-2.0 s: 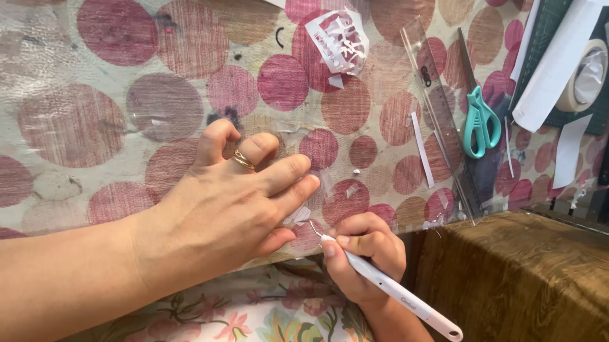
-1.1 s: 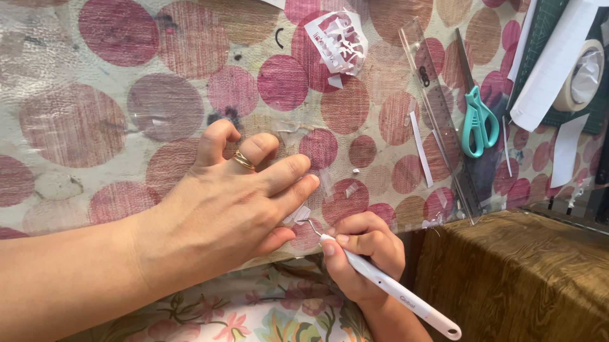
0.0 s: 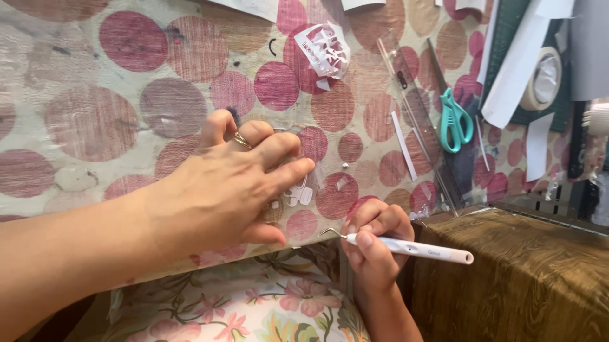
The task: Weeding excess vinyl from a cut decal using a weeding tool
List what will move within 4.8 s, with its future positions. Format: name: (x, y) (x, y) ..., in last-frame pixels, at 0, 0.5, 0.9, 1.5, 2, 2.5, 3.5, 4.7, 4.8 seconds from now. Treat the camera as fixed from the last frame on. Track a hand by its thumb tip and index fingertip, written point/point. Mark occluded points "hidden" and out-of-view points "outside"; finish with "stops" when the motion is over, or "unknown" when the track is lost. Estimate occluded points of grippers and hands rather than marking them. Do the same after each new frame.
white weeding tool with metal hook: (404, 247) (403, 281) (399, 301) (427, 335) (423, 305) (421, 294) (380, 248) (395, 260) (394, 260)
left hand: (284, 245)/(310, 160) (268, 185)/(316, 164) (270, 174)/(304, 171) (311, 294)/(284, 290) (277, 313)/(269, 313) (278, 222)/(289, 158) (247, 239)/(277, 176) (241, 249)/(282, 168) (247, 249)/(283, 165)
right hand: (363, 233)/(369, 236) (364, 260)/(369, 262) (361, 276)/(366, 278) (396, 290)/(409, 302) (390, 271)/(399, 272) (388, 262)/(397, 265) (331, 215)/(344, 220) (357, 233)/(367, 233) (356, 232)/(366, 233)

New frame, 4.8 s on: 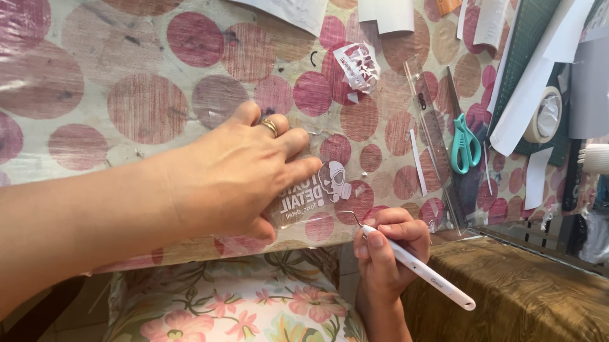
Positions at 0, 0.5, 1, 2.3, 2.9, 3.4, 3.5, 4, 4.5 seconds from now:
white weeding tool with metal hook: (412, 262) (403, 268) (396, 272) (412, 251) (390, 256) (386, 257) (386, 257) (383, 260) (379, 265)
left hand: (266, 242)/(309, 164) (268, 230)/(304, 172) (265, 221)/(304, 173) (265, 222)/(309, 169) (268, 223)/(313, 168) (265, 218)/(307, 170) (267, 221)/(308, 169) stops
right hand: (376, 233)/(384, 235) (366, 236)/(377, 236) (350, 238)/(362, 241) (383, 227)/(388, 233) (343, 226)/(352, 232) (337, 225)/(349, 232) (337, 225)/(350, 232) (335, 226)/(348, 233) (333, 226)/(345, 235)

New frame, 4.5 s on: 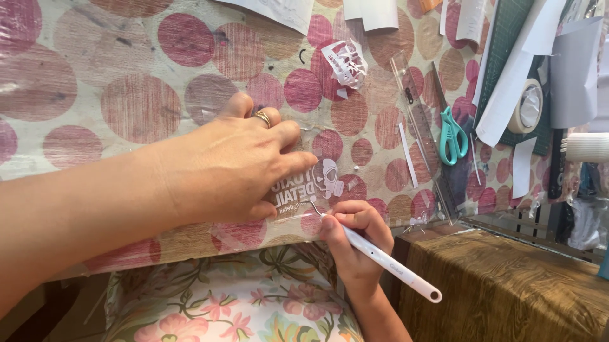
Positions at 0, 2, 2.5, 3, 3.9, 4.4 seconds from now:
white weeding tool with metal hook: (375, 254) hidden hidden (335, 230) (371, 265) (369, 272)
left hand: (268, 219)/(309, 160) (299, 180)/(301, 182) (272, 176)/(265, 190) (293, 161)/(286, 168) (275, 223)/(272, 220) (278, 224)/(273, 219)

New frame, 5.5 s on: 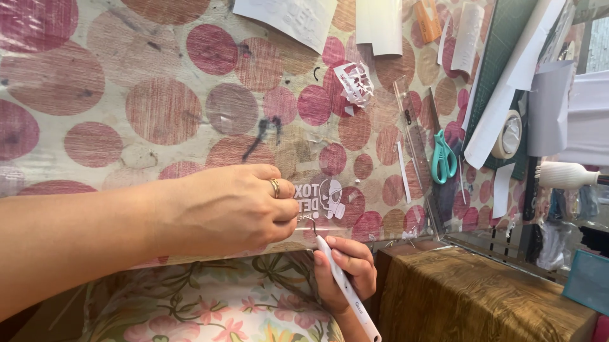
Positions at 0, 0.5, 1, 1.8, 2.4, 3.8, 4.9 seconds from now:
white weeding tool with metal hook: (344, 283) (343, 283) (343, 283) (357, 282) stops
left hand: (281, 232)/(273, 228) (288, 229)/(278, 227) (298, 227)/(273, 222) (273, 222)/(290, 212) (275, 230)/(295, 212) (283, 237)/(277, 225) (280, 238)/(280, 223)
right hand: (318, 255)/(334, 260) (318, 255)/(333, 259) (318, 253)/(332, 258) (331, 253)/(344, 257) (324, 249)/(338, 254) stops

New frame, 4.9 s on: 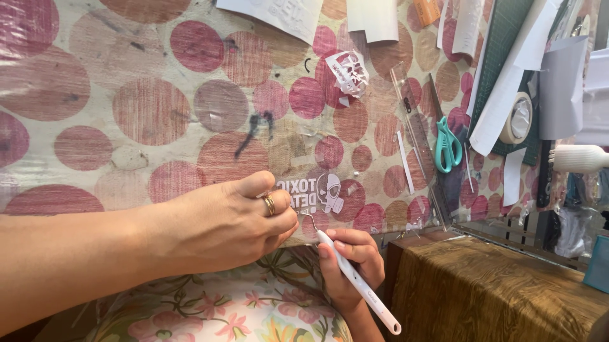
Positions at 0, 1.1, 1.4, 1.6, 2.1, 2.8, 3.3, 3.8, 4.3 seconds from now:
white weeding tool with metal hook: (354, 276) (356, 275) (354, 274) (354, 276) (352, 278) (352, 275) (356, 274) (355, 274) (410, 251)
left hand: (276, 236)/(277, 220) (276, 237)/(267, 228) (275, 235)/(269, 226) (274, 235)/(268, 227) (276, 236)/(269, 226) (277, 235)/(268, 227) (276, 234)/(274, 221) (277, 234)/(281, 215) (272, 233)/(286, 233)
right hand: (323, 247)/(337, 251) (326, 245)/(339, 251) (322, 245)/(337, 249) (326, 247)/(338, 251) (321, 247)/(336, 252) (322, 245)/(336, 249) (325, 245)/(338, 249) (325, 245)/(339, 249) (422, 247)/(402, 226)

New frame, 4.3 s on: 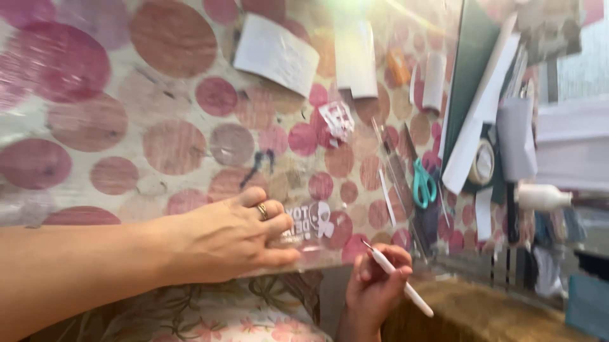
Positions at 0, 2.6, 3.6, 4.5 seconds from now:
white weeding tool with metal hook: (396, 276) (339, 251) (398, 244) (396, 250)
left hand: (275, 256)/(286, 257) (296, 215)/(284, 227) (290, 199)/(305, 199) (282, 140)/(318, 163)
right hand: (406, 273)/(388, 254) (365, 255)/(356, 246) (398, 232)/(383, 220) (393, 236)/(379, 222)

